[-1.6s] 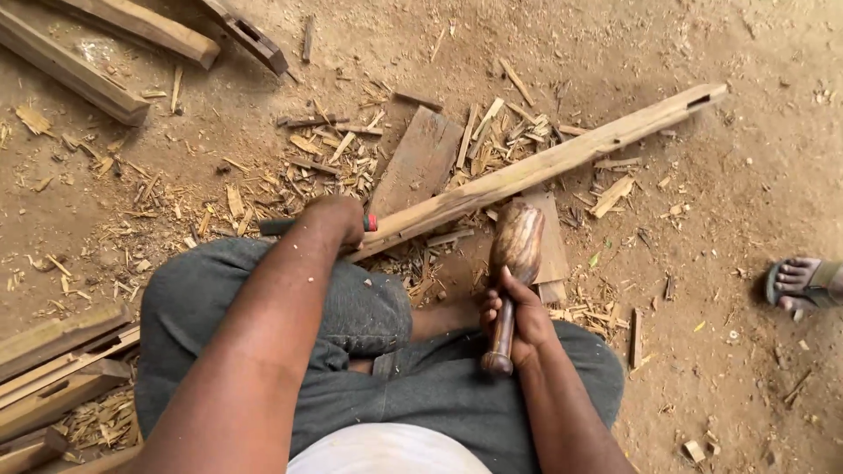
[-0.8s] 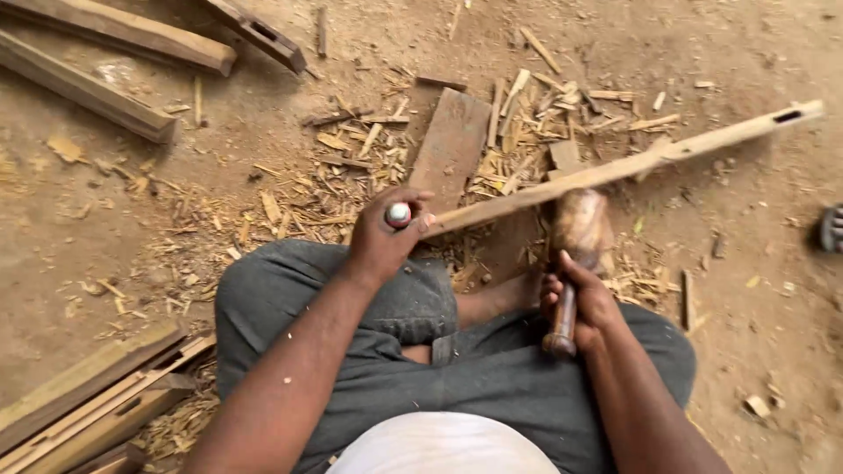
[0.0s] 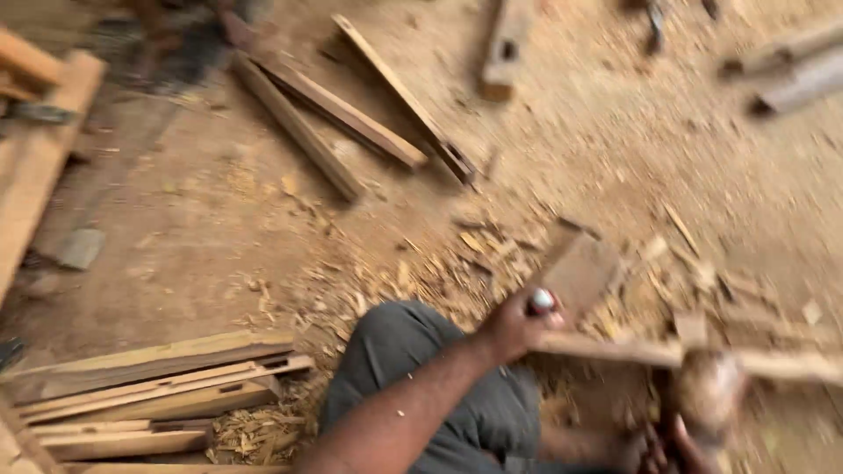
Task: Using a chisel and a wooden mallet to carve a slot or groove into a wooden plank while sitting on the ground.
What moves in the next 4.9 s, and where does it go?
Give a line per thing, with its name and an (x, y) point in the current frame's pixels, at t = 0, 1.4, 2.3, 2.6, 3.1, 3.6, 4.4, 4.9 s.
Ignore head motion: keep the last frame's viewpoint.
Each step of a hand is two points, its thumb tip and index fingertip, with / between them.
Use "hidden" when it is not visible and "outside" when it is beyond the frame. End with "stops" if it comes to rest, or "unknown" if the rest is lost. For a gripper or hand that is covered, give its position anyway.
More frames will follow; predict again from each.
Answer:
wooden mallet: (702, 415) (699, 421) (610, 392) (645, 403) (648, 429) (639, 419) (640, 419) (653, 411)
chisel with black and red handle: (539, 305) (545, 333) (541, 341) (540, 343) (531, 306) (544, 324) (559, 336) (557, 339)
left hand: (551, 314)/(552, 298) (581, 351)/(558, 349) (570, 380)/(573, 362) (569, 366)/(553, 355) (561, 301)/(548, 306) (578, 341)/(576, 333) (596, 354)/(591, 347) (589, 359)/(587, 354)
right hand: (672, 423)/(648, 423) (644, 439)/(664, 418) (614, 433)/(655, 388) (612, 422)/(624, 408) (628, 432)/(629, 438) (621, 417)/(623, 426) (622, 417)/(625, 427) (625, 421)/(631, 424)

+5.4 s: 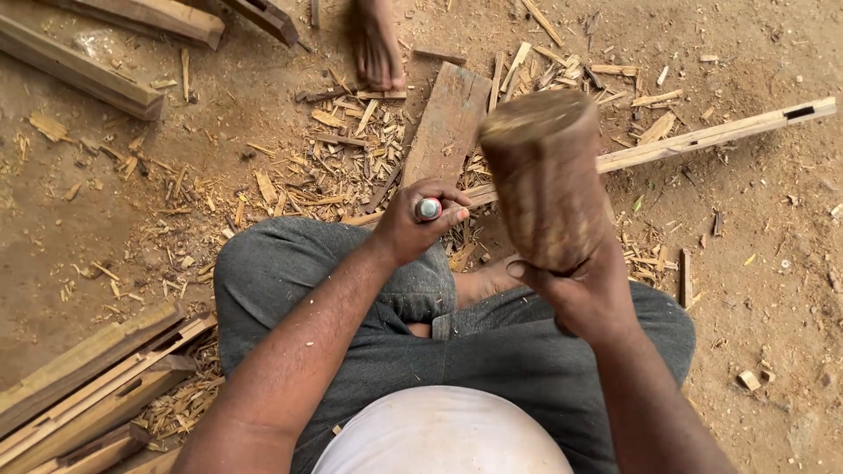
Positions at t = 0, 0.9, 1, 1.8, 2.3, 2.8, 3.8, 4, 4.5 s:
wooden mallet: (553, 211) (520, 199) (520, 234) (536, 231) (516, 228) (517, 225) (543, 223) (551, 245) (543, 238)
chisel with black and red handle: (427, 211) (432, 207) (428, 203) (394, 172) (406, 182) (432, 202) (406, 184) (381, 176) (508, 251)
long pale plank with slots: (601, 165) (601, 165) (601, 165) (601, 165) (601, 165) (601, 165) (601, 165) (601, 165) (576, 180)
left hand: (467, 215)/(466, 209) (458, 213)/(454, 211) (460, 212)/(457, 212) (409, 146)/(406, 142) (443, 184)/(440, 160) (466, 206)/(467, 194) (434, 186)/(432, 181) (401, 154)/(401, 152) (497, 212)/(481, 185)
right hand: (514, 266)/(553, 202) (506, 257)/(542, 175) (505, 259)/(532, 183) (512, 246)/(518, 250) (497, 243)/(504, 245) (496, 238)/(505, 239) (525, 284)/(550, 239) (537, 272)/(530, 267) (530, 271)/(511, 258)

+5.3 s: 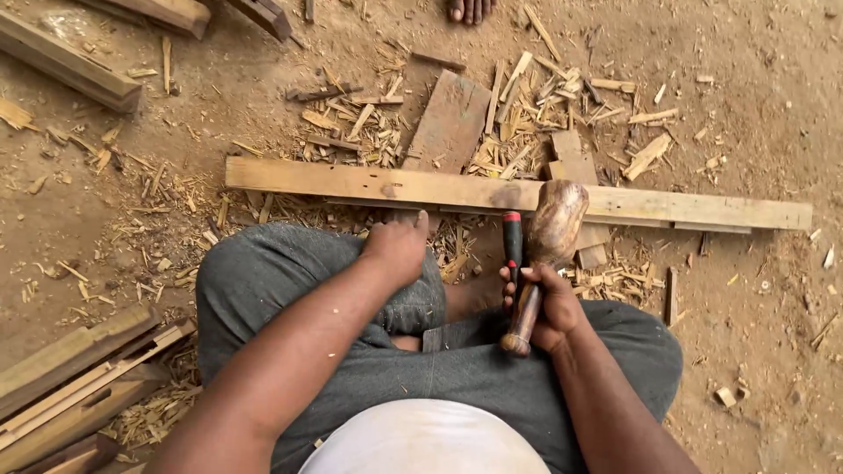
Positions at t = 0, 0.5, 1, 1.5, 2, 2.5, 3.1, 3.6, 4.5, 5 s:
wooden mallet: (547, 253) (544, 253) (536, 249) (549, 247) (551, 246) (551, 247) (584, 246) (559, 245) (548, 255) (547, 254)
chisel with black and red handle: (514, 250) (507, 251) (460, 218) (463, 252) (464, 243) (466, 243) (464, 236) (456, 224) (418, 213) (432, 256)
left hand: (414, 249)/(418, 215) (488, 267)/(483, 249) (488, 233)/(480, 222) (471, 262)/(481, 256) (476, 252)/(477, 243) (476, 253)/(478, 239) (473, 241)/(471, 225) (461, 233)/(459, 220) (440, 226)/(434, 213) (439, 269)/(451, 269)
right hand: (527, 272)/(510, 270) (523, 277)/(502, 271) (517, 280)/(502, 270) (529, 271)/(518, 265) (531, 271)/(519, 265) (530, 272)/(519, 267) (538, 293)/(538, 270) (514, 294)/(551, 267) (531, 263)/(531, 276) (530, 264)/(527, 273)

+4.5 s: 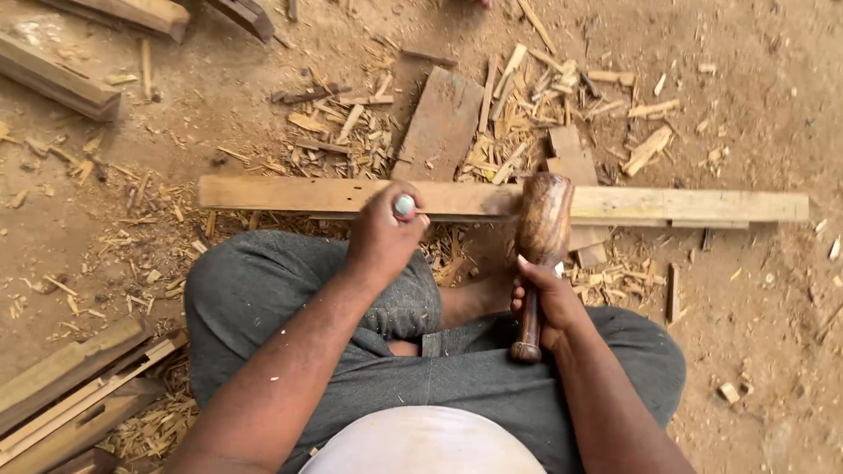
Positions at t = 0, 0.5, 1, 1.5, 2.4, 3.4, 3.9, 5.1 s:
wooden mallet: (540, 250) (539, 249) (536, 250) (538, 250) (541, 250) (515, 263) (518, 253) (517, 246)
chisel with black and red handle: (403, 209) (417, 253) (435, 267) (431, 262) (430, 256) (430, 232) (433, 222) (418, 229)
left hand: (426, 223)/(419, 210) (425, 267)/(436, 267) (446, 287)/(452, 286) (444, 282)/(448, 279) (444, 269)/(448, 264) (447, 239)/(441, 231) (435, 247)/(440, 242) (438, 247)/(435, 240)
right hand: (523, 258)/(522, 271) (522, 259)/(519, 268) (521, 260)/(517, 270) (521, 263)/(519, 272) (521, 271)/(525, 279) (501, 302)/(530, 257) (489, 276)/(498, 280) (490, 268)/(508, 262)

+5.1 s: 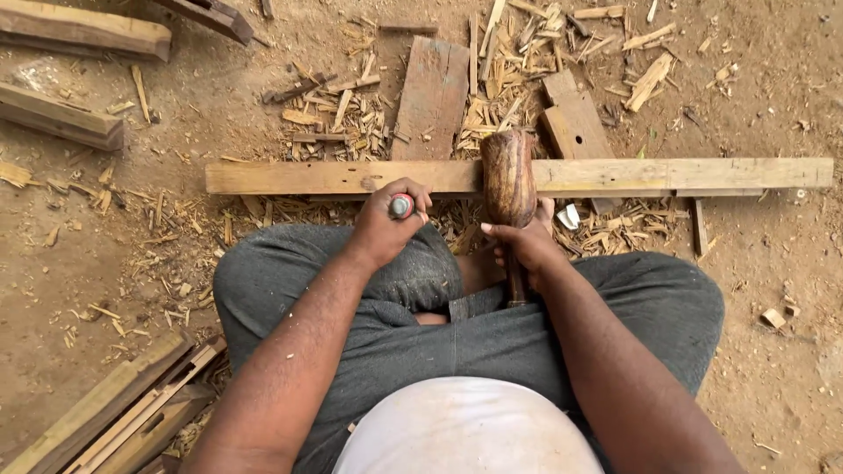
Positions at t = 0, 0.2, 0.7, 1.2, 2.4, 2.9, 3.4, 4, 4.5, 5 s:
wooden mallet: (510, 204) (510, 204) (491, 208) (491, 192) (535, 221) (533, 211) (474, 200) (496, 228) (507, 217) (504, 216)
chisel with black and red handle: (400, 205) (404, 210) hidden hidden (388, 184) (400, 190) (401, 192) (403, 195) (355, 166) (367, 217)
left hand: (425, 220)/(419, 213) (426, 218)/(419, 213) (431, 212)/(433, 210) (429, 202)/(432, 192) (410, 194)/(403, 181) (422, 195)/(413, 188) (422, 191)/(420, 181) (433, 192)/(415, 177) (387, 175)/(381, 161) (393, 238)/(401, 217)
right hand: (485, 231)/(505, 223) (484, 227)/(511, 213) (507, 239)/(509, 179) (508, 222)/(518, 171) (520, 226)/(521, 238) (509, 228)/(516, 236) (496, 237)/(510, 175) (477, 257)/(506, 224) (487, 237)/(495, 235) (484, 237)/(496, 223)

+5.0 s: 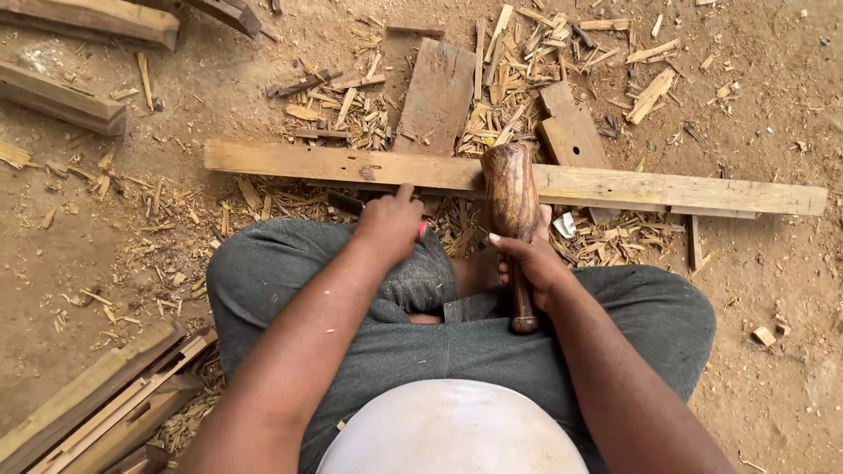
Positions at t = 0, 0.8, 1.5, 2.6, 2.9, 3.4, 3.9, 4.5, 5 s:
wooden mallet: (514, 221) (511, 218) (514, 206) (572, 208) (575, 207) (550, 212) (539, 192) (519, 186) (523, 178)
chisel with black and red handle: (377, 216) (370, 226) (398, 194) (527, 200) (528, 200) (512, 203) (498, 192) (482, 195) (485, 199)
long pale plank with slots: (511, 179) (509, 175) (515, 178) (507, 174) (508, 167) (546, 125) (500, 91) (484, 131) (492, 136)
left hand: (403, 237)/(411, 217) (396, 241)/(406, 198) (416, 214)/(408, 189) (379, 190)/(364, 183) (399, 218)/(384, 196) (421, 213)/(414, 184) (346, 207)/(343, 193) (353, 241)/(353, 191) (390, 251)/(360, 222)
right hand: (493, 241)/(505, 227) (492, 237)/(503, 230) (497, 224)/(503, 226) (548, 238)/(521, 226) (547, 237)/(522, 228) (530, 229)/(508, 220) (521, 214)/(497, 209) (498, 212)/(476, 207) (503, 215)/(479, 218)

